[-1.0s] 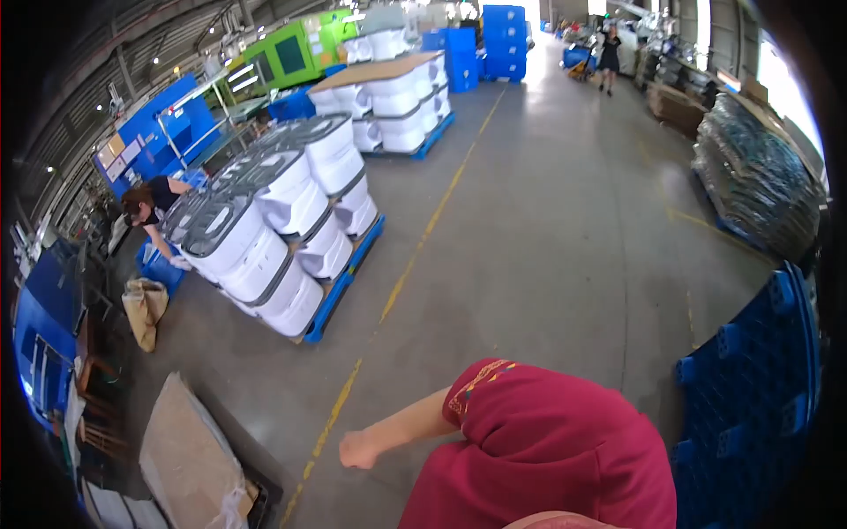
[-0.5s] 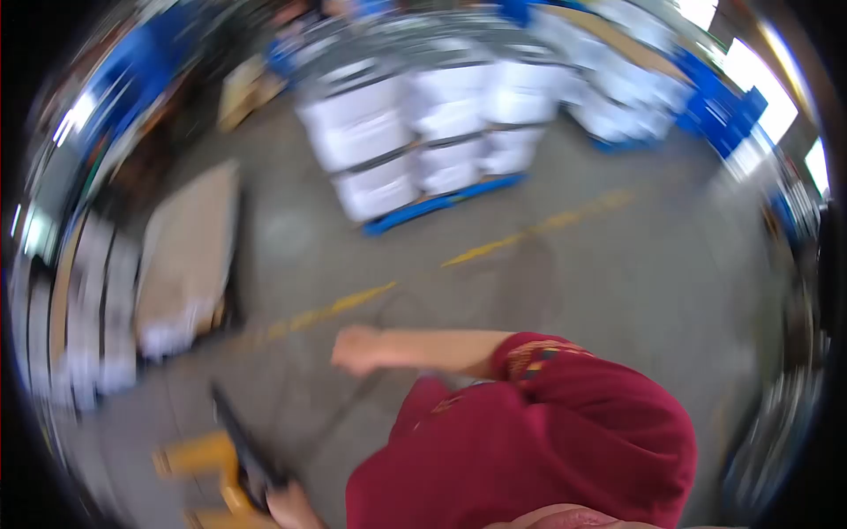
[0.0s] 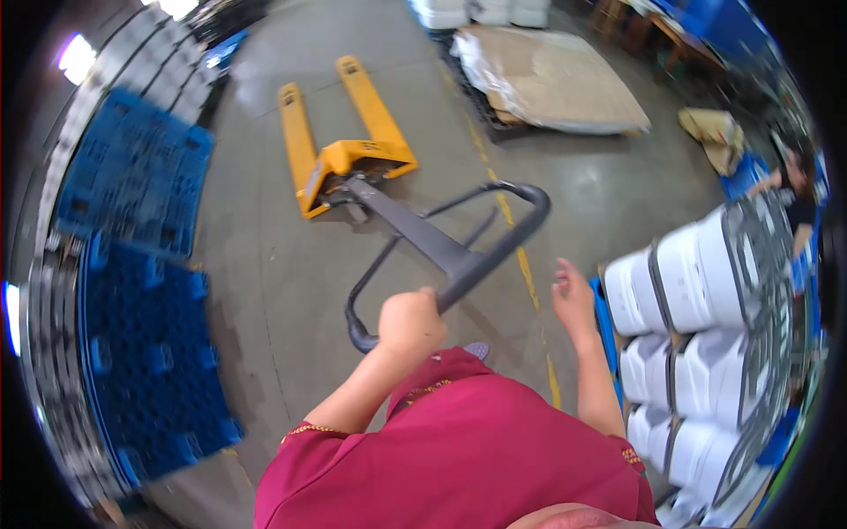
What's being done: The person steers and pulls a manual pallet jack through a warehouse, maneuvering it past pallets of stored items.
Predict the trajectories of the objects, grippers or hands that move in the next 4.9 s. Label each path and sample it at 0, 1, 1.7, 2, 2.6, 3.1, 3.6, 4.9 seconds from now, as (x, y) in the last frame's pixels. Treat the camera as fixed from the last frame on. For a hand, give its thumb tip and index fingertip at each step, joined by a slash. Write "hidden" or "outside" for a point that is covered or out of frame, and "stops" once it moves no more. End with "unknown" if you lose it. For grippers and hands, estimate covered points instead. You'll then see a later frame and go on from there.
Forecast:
yellow manual pallet jack with black handle: (349, 169) (216, 342) (145, 437) outside hidden hidden hidden hidden
left hand: (429, 314)/(425, 307) (315, 435)/(306, 421) outside outside unknown
right hand: (556, 288)/(558, 264) (531, 235)/(518, 210) (539, 509)/(551, 519) outside unknown

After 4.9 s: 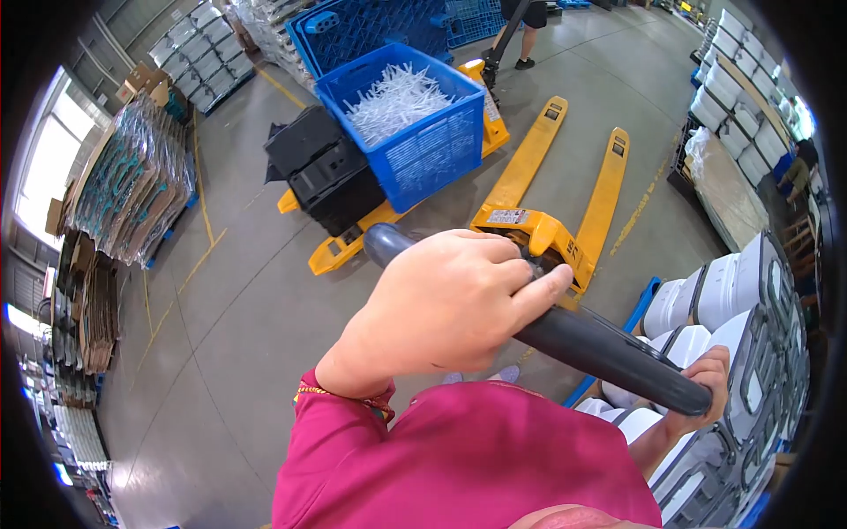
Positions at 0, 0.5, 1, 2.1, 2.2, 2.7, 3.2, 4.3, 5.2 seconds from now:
yellow manual pallet jack with black handle: (540, 233) (538, 284) (581, 329) (681, 207) (678, 202) (656, 156) (657, 151) (703, 121) hidden
left hand: (499, 306)/(552, 273) (503, 320)/(564, 290) (512, 259)/(599, 219) (562, 43)/(597, 3) (565, 40)/(599, 2) (525, 9)/outside (497, 3)/outside (794, 172)/(795, 175) (807, 270)/(807, 275)
right hand: (681, 379)/(691, 381) (694, 388)/(700, 398) (713, 360)/(725, 356) (717, 132)/(720, 128) (709, 115)/(712, 110) (666, 65)/(669, 63) (651, 57)/(655, 55) (750, 249)/(749, 251) (744, 283)/(741, 286)

